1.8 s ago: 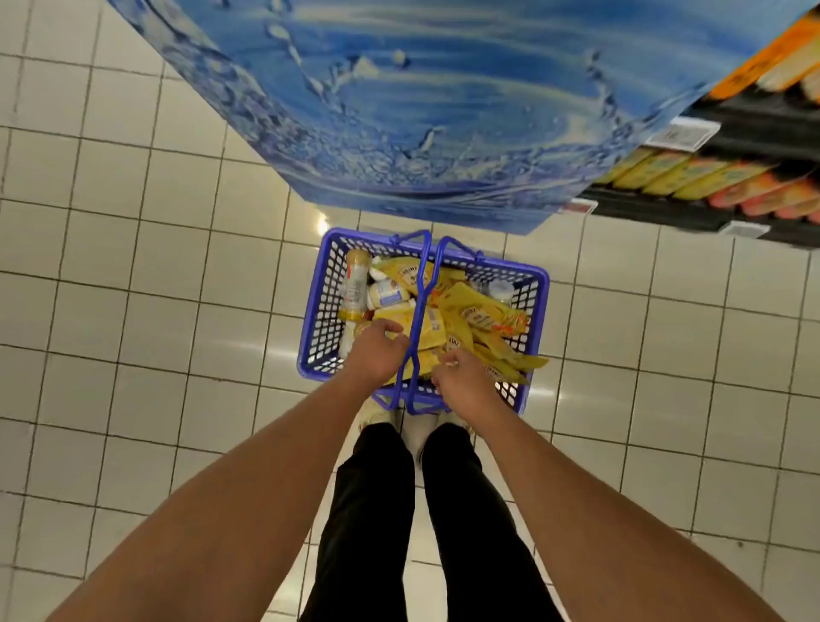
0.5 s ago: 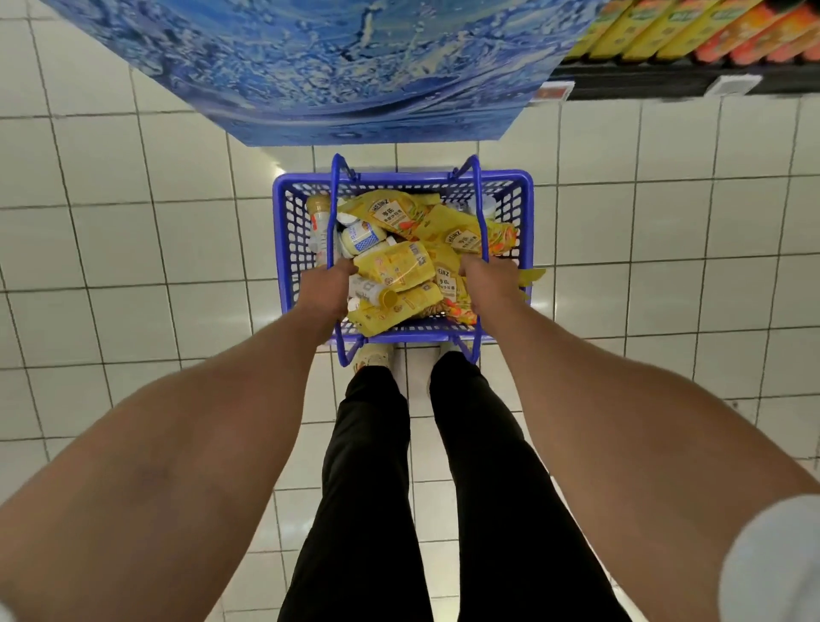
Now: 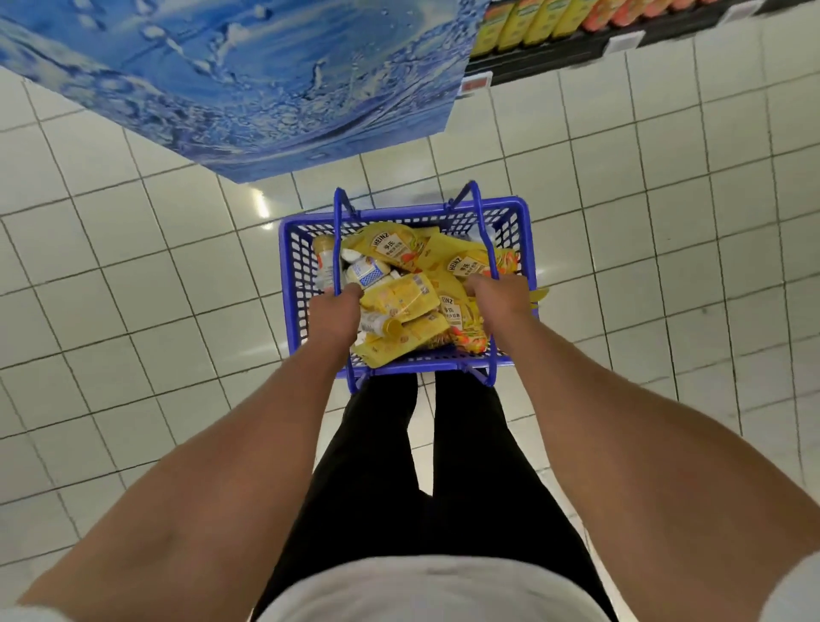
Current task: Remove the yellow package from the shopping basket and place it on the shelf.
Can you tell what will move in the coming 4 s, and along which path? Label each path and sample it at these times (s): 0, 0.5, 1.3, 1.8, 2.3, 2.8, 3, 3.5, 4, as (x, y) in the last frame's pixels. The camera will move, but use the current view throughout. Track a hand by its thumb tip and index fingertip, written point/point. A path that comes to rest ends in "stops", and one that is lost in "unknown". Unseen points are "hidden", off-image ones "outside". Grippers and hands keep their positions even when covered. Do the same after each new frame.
blue shopping basket: (407, 287) (527, 368) (785, 492) outside outside outside outside outside outside
left hand: (356, 289)/(354, 296) (495, 325)/(483, 330) outside/(797, 438) outside outside outside outside outside outside
right hand: (470, 286)/(488, 289) (606, 403)/(617, 417) outside outside outside outside outside outside outside

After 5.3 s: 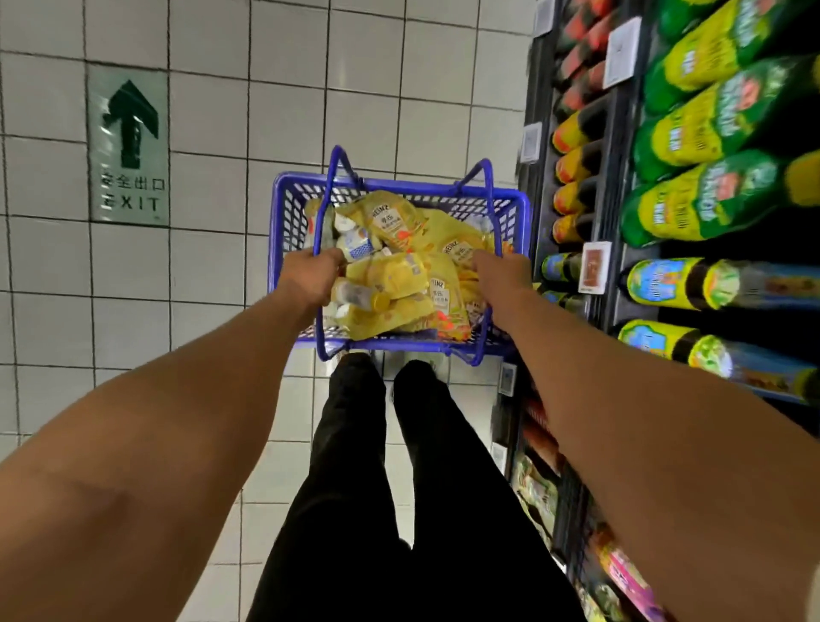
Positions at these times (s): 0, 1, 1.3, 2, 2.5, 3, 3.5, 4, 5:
blue shopping basket: (400, 264) (388, 240) stops
yellow Heinz pouch: (388, 314) (388, 314) (388, 314) (388, 314) (369, 291) (363, 288) (372, 284) (387, 273) (398, 207)
yellow Heinz pouch: (391, 276) (391, 276) (391, 276) (391, 276) (377, 258) (371, 256) (377, 262) (397, 248) (518, 207)
left hand: (341, 261)/(343, 267) (314, 238)/(316, 249) (267, 257)/(247, 251) (377, 308)/(380, 311) (395, 293)/(394, 291) (383, 294)/(381, 283) (385, 285)/(371, 283) (389, 264)/(381, 269) (404, 239)/(407, 209)
right hand: (472, 259)/(480, 266) (459, 249)/(461, 257) (500, 282)/(517, 277) (428, 297)/(436, 284) (398, 272)/(393, 246) (388, 273)/(381, 241) (371, 280)/(378, 248) (388, 276)/(389, 269) (495, 231)/(484, 217)

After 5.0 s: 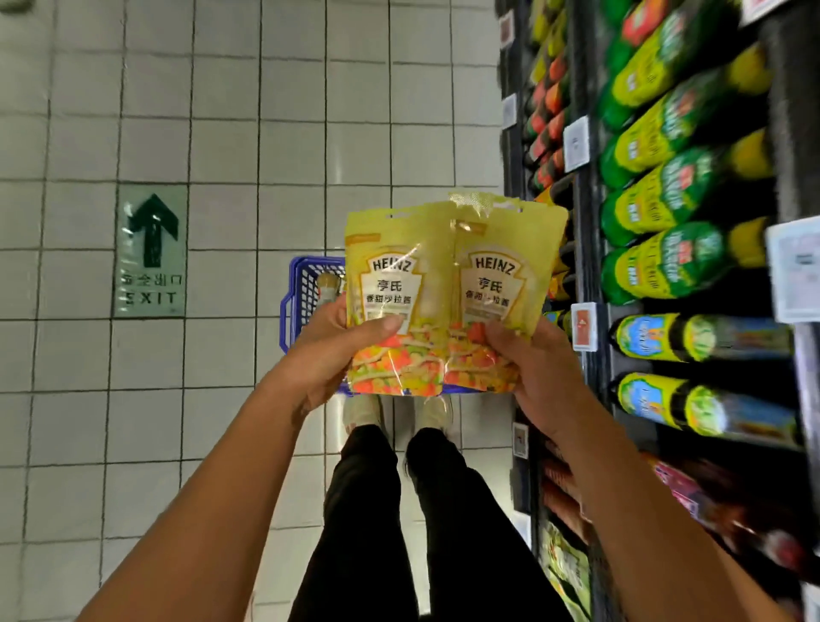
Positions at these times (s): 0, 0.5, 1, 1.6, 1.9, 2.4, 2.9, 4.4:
yellow Heinz pouch: (395, 301) (490, 157) hidden hidden hidden hidden hidden hidden
yellow Heinz pouch: (497, 295) (735, 221) hidden hidden hidden hidden hidden hidden
left hand: (402, 329)/(403, 301) (469, 216)/(478, 163) unknown
right hand: (479, 319)/(470, 303) (683, 283)/(656, 240) unknown

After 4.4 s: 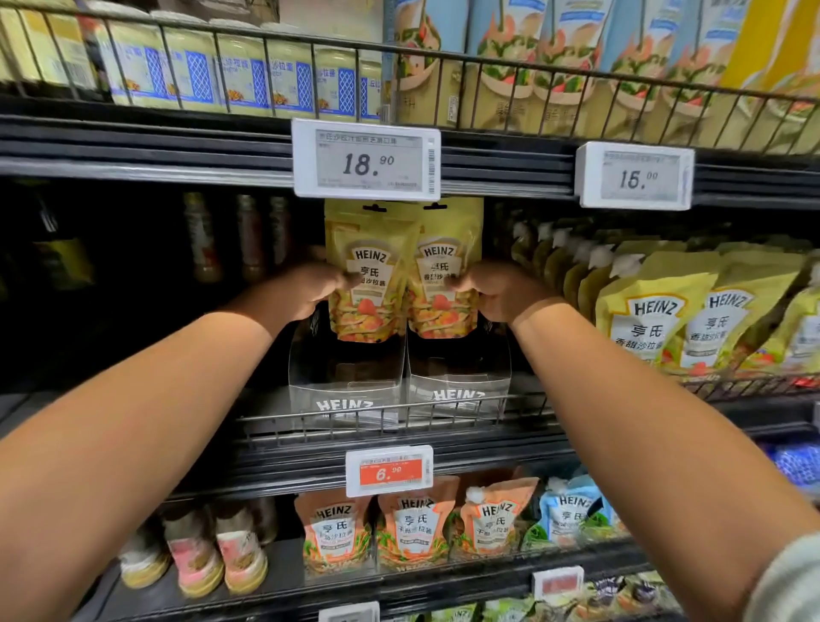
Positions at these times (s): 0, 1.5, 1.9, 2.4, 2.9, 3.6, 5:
left hand: (361, 287)/(355, 272) (324, 324)/(343, 316) (340, 326)/(353, 311) (286, 320)/(272, 299) (38, 593)/(11, 565) unknown
right hand: (443, 289)/(442, 280) (491, 331)/(489, 304) (480, 318)/(488, 304) (421, 312)/(415, 311) (149, 538)/(125, 553) unknown

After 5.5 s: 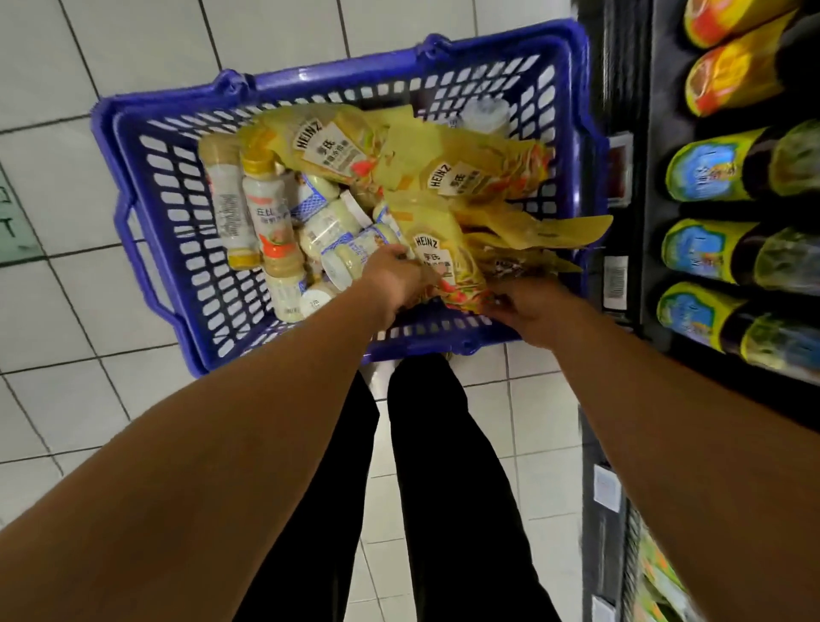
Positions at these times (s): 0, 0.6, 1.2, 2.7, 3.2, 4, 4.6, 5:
yellow Heinz pouch: (436, 253) (412, 248) (383, 275) hidden hidden hidden hidden hidden
yellow Heinz pouch: (512, 263) (483, 235) (492, 285) hidden hidden hidden hidden hidden
left hand: (441, 272)/(416, 261) (441, 264)/(421, 261) (405, 303)/(380, 269) unknown
right hand: (479, 295)/(479, 276) (459, 258)/(483, 231) (487, 296)/(489, 282) unknown

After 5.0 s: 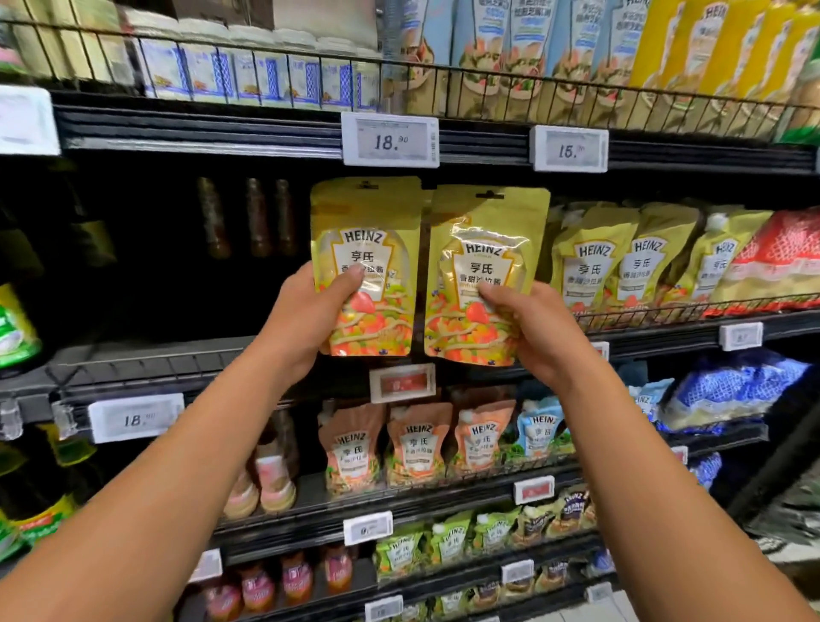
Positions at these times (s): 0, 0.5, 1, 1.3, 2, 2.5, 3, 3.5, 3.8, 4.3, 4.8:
yellow Heinz pouch: (364, 267) (359, 231) (371, 236) (371, 242) (371, 252) stops
yellow Heinz pouch: (482, 274) (467, 234) (457, 232) (455, 238) (447, 253) (447, 252) stops
left hand: (358, 264)/(362, 261) (365, 219)/(358, 231) (372, 247)/(360, 233) (371, 258)/(357, 235) (372, 268)/(354, 242) (371, 266)/(344, 236) (363, 277)/(342, 237) (359, 271)/(334, 234) (344, 246)/(306, 223) (296, 269)/(290, 259) (192, 386)/(186, 379)
right hand: (478, 289)/(474, 282) (471, 246)/(479, 245) (452, 244)/(466, 230) (454, 255)/(464, 238) (450, 268)/(466, 252) (449, 266)/(466, 249) (449, 267)/(468, 250) (453, 261)/(476, 241) (476, 247)/(493, 236) (412, 266)/(413, 265) (309, 341)/(307, 347)

